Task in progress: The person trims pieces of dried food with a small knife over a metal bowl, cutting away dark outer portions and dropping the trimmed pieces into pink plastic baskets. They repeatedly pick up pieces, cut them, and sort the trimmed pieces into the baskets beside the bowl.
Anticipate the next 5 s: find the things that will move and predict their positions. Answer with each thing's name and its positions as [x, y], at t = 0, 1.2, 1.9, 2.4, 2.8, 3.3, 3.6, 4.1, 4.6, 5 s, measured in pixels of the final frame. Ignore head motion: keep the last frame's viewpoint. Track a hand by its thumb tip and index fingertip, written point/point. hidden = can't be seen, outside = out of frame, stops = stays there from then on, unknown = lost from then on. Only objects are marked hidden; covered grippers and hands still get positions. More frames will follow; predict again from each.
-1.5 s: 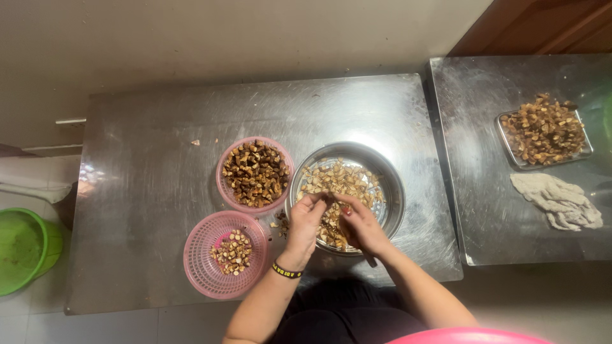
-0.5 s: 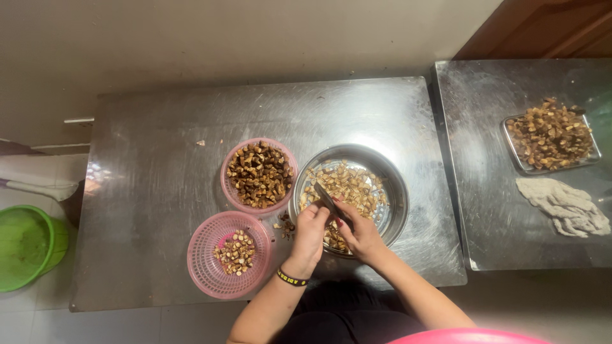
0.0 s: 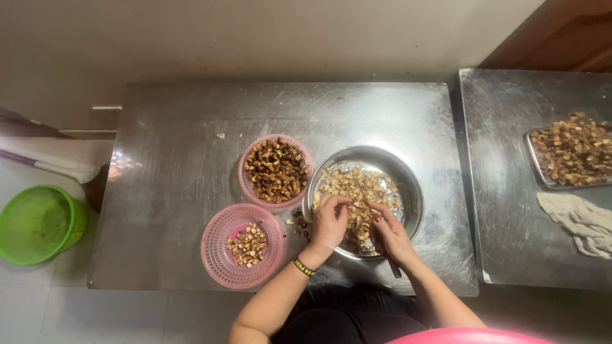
small knife: [380, 239] [300, 232] [293, 253] [303, 251] [310, 239] [341, 245] [340, 228] [368, 240] [347, 226] [360, 244]
brown dried food piece: hidden [276, 214] [272, 247] [290, 247] [283, 223] [319, 215] [327, 214] [338, 210] [330, 213] [339, 214]
left hand: [345, 207]/[348, 202] [285, 217]/[287, 209] [282, 248]/[288, 242] [288, 252]/[290, 244] [285, 225]/[283, 215] [320, 216]/[323, 208] [334, 215]/[338, 205] stops
right hand: [377, 219]/[368, 204] [305, 239]/[296, 209] [297, 264]/[288, 240] [297, 238]/[288, 225] [311, 233]/[298, 215] [338, 239]/[333, 213] [344, 242]/[343, 213] [365, 221]/[359, 201] [346, 235]/[345, 212] [353, 226]/[346, 209]

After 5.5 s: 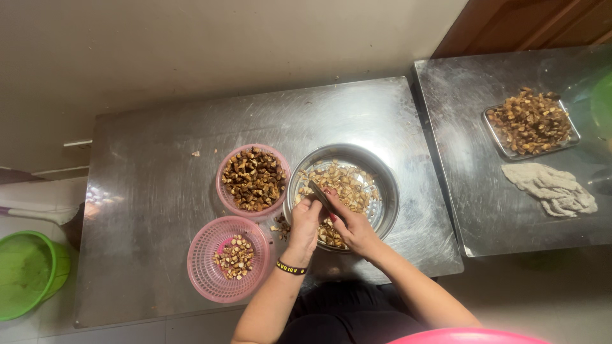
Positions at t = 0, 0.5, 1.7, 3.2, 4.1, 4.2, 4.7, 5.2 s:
small knife: [332, 208] [356, 223] [332, 206] [329, 207] [364, 216] [366, 218] [373, 201] [334, 218]
left hand: [321, 197]/[327, 191] [317, 194]/[322, 188] [320, 198]/[325, 193] [316, 195]/[323, 190] [332, 197]/[335, 191] [337, 198]/[338, 192] [250, 171]/[252, 163] [268, 189]/[264, 185]
right hand: [334, 218]/[328, 193] [347, 204]/[339, 187] [333, 215]/[329, 195] [334, 218]/[327, 191] [358, 199]/[351, 179] [358, 198]/[349, 178] [368, 192]/[360, 201] [331, 210]/[316, 202]

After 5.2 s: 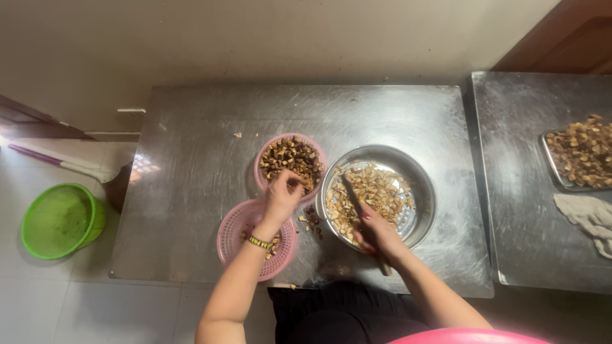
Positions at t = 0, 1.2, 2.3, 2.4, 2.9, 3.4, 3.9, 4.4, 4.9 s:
small knife: [364, 222] [351, 216] [379, 229] [359, 216] [379, 227] [359, 210] [357, 213] [370, 227] [377, 228]
brown dried food piece: [297, 182] [337, 207] [346, 202] [341, 203] [345, 201] [343, 203] [337, 202] [351, 202] [343, 198]
left hand: [302, 182]/[299, 178] [344, 209]/[350, 201] [346, 201]/[350, 195] [346, 202]/[350, 194] [343, 203]/[348, 196] [349, 207]/[353, 200] [342, 201]/[349, 193] [350, 203]/[357, 200] [341, 198]/[346, 193]
right hand: [363, 213]/[348, 203] [354, 229]/[354, 202] [373, 214]/[371, 191] [363, 224]/[360, 197] [373, 209]/[369, 188] [361, 218]/[360, 198] [360, 227]/[358, 197] [368, 210]/[360, 199] [372, 210]/[370, 185]

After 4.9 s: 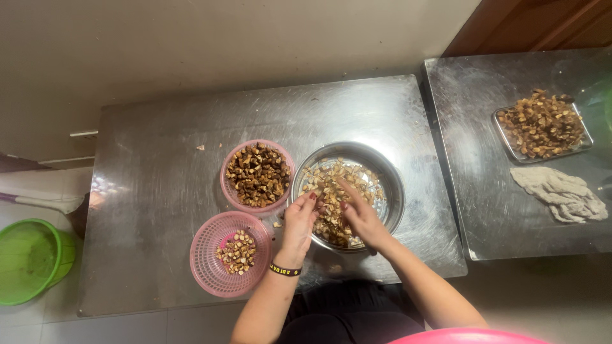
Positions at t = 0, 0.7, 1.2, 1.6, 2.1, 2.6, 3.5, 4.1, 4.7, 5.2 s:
small knife: [351, 222] [329, 207] [331, 209] [365, 220] [371, 220] [362, 208] [317, 211] [328, 221] [324, 211] [324, 211]
brown dried food piece: hidden hidden hidden hidden hidden [244, 176] [293, 195] [310, 198] [309, 203] [309, 203]
left hand: [313, 197]/[317, 190] [323, 206]/[328, 201] [321, 203]/[327, 199] [329, 204]/[330, 196] [278, 178]/[280, 173] [249, 173]/[246, 162] [290, 190]/[295, 182] [307, 197]/[314, 189] [309, 203]/[316, 197] [313, 205]/[317, 195]
right hand: [344, 205]/[339, 180] [334, 214]/[331, 197] [334, 221]/[331, 195] [356, 204]/[352, 184] [363, 207]/[360, 181] [360, 209]/[350, 185] [319, 216]/[313, 189] [331, 222]/[320, 198] [329, 225]/[322, 197] [329, 226]/[327, 195]

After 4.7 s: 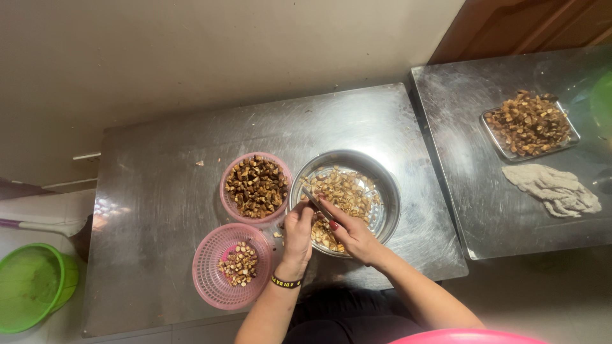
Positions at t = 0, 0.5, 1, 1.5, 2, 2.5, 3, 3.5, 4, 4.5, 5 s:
small knife: [326, 212] [326, 212] [338, 231] [337, 213] [358, 229] [357, 227] [369, 219] [362, 231] [332, 233] [327, 213] [364, 224]
brown dried food piece: [311, 205] [311, 206] [320, 204] [320, 206] [328, 201] [331, 204] hidden hidden hidden hidden hidden
brown dried food piece: hidden hidden hidden hidden hidden hidden hidden [241, 190] [308, 202] [315, 212] [319, 209]
left hand: [311, 206]/[317, 200] [315, 207]/[318, 198] [317, 206]/[321, 201] [327, 208]/[332, 201] [322, 204]/[325, 197] [330, 207]/[332, 200] [330, 201]/[333, 194] [252, 179]/[250, 179] [310, 200]/[311, 191] [322, 214]/[327, 205] [319, 212]/[319, 207]
right hand: [332, 225]/[323, 198] [331, 226]/[328, 196] [333, 216]/[329, 196] [340, 223]/[337, 197] [353, 213]/[346, 191] [353, 207]/[346, 191] [366, 205]/[359, 188] [356, 213]/[346, 193] [330, 227]/[321, 203] [332, 227]/[327, 202] [356, 205]/[349, 188]

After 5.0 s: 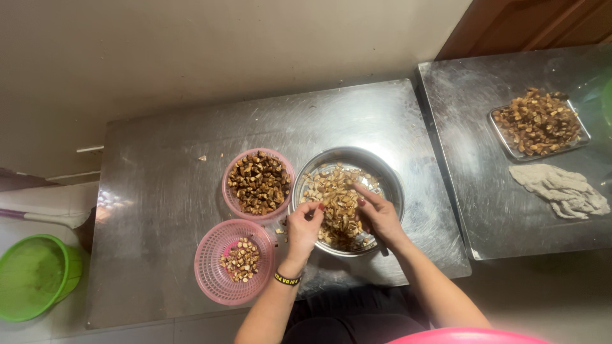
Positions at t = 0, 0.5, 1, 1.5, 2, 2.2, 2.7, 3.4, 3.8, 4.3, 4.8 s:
small knife: [366, 222] [333, 212] [336, 214] [348, 216] [339, 215] [368, 223] [373, 228] [359, 233] [344, 227] [330, 212] [343, 231]
brown dried food piece: hidden hidden hidden hidden hidden hidden hidden [284, 180] [316, 198] [312, 205] [321, 202]
left hand: [320, 209]/[321, 204] [324, 211]/[322, 210] [324, 210]/[324, 208] [319, 208]/[320, 204] [329, 211]/[328, 211] [327, 209]/[325, 206] [293, 172]/[293, 175] [283, 177]/[283, 171] [315, 202]/[317, 191] [319, 207]/[320, 197] [319, 204]/[319, 196]
right hand: [358, 202]/[351, 185] [338, 222]/[331, 201] [341, 226]/[333, 203] [349, 218]/[342, 197] [342, 219]/[334, 202] [358, 207]/[352, 191] [364, 208]/[356, 189] [349, 213]/[340, 193] [343, 221]/[332, 200] [335, 228]/[332, 200] [340, 217]/[332, 197]

